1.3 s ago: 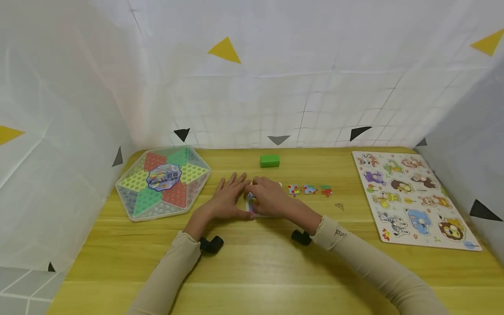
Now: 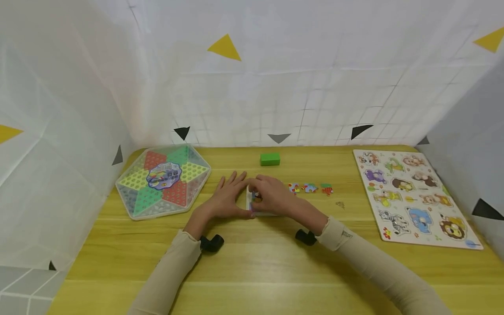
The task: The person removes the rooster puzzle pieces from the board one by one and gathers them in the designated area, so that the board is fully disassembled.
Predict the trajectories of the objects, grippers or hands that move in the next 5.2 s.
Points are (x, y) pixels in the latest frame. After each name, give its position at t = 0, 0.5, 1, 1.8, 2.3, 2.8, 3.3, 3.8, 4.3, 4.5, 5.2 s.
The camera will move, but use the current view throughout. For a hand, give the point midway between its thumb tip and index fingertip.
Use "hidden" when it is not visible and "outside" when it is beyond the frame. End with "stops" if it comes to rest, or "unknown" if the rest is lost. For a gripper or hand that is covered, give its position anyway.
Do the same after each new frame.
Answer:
blue, yellow and red jigsaw edge piece: (256, 195) (262, 197) (273, 198) (290, 198) (295, 199) (294, 199) (294, 200) (294, 200) hidden hidden hidden
right hand: (255, 198) (264, 203) (275, 203) (291, 203) (296, 203) (296, 203) (296, 203) (292, 201) (282, 200) (277, 200) (267, 200)

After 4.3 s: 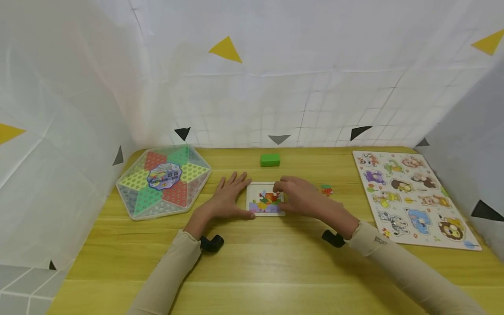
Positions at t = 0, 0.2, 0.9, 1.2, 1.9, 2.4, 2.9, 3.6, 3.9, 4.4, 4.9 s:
right hand: (281, 200) (277, 201) (267, 200) stops

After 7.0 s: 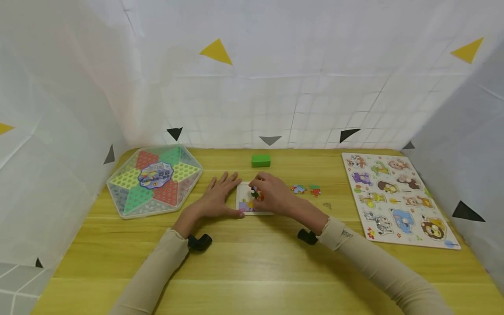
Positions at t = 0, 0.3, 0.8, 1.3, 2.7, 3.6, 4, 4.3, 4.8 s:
green and orange jigsaw piece: (256, 193) (264, 187) (278, 190) (286, 193) (299, 200) (299, 201) (298, 201) hidden hidden
right hand: (257, 194) (263, 190) (277, 190) (287, 194) (302, 204) (301, 205) (297, 202) (293, 201) (286, 197)

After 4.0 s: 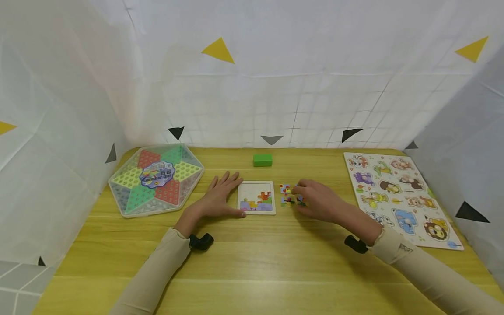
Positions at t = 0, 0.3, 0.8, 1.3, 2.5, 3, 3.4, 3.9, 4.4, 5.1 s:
red and orange jigsaw edge piece: (265, 197) (265, 197) (265, 197) (265, 197) (265, 196) (265, 196) (265, 196) (265, 194) (269, 195) (285, 197)
right hand: (299, 202) (294, 200) (288, 197) (278, 198) (266, 200) (267, 200) (267, 202) (267, 200) (271, 200) (287, 201)

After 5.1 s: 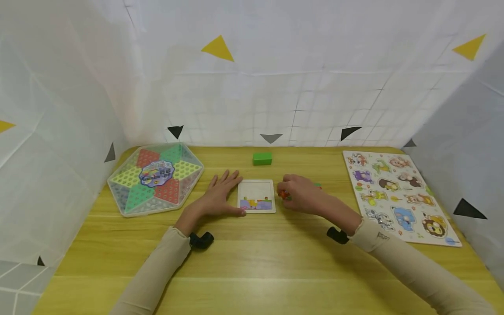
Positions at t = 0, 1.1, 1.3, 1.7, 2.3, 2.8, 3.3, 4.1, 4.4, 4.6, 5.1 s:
red and orange jigsaw edge piece: (285, 195) (307, 196) (311, 196) (315, 197) (317, 199) (318, 200) hidden hidden hidden hidden (318, 200)
right hand: (287, 200) (309, 201) (312, 201) (317, 202) (320, 204) (320, 205) (306, 201) (284, 200) (276, 203) (271, 203) (260, 203)

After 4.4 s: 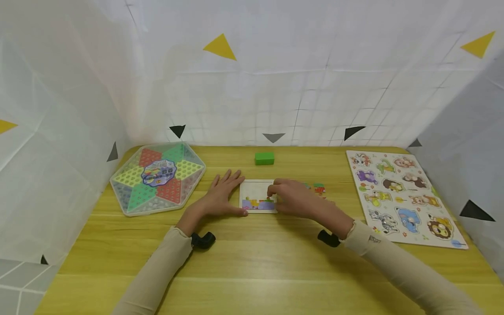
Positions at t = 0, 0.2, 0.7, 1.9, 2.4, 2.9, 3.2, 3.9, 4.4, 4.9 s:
right hand: (278, 203) (273, 203) (262, 203) (252, 205) stops

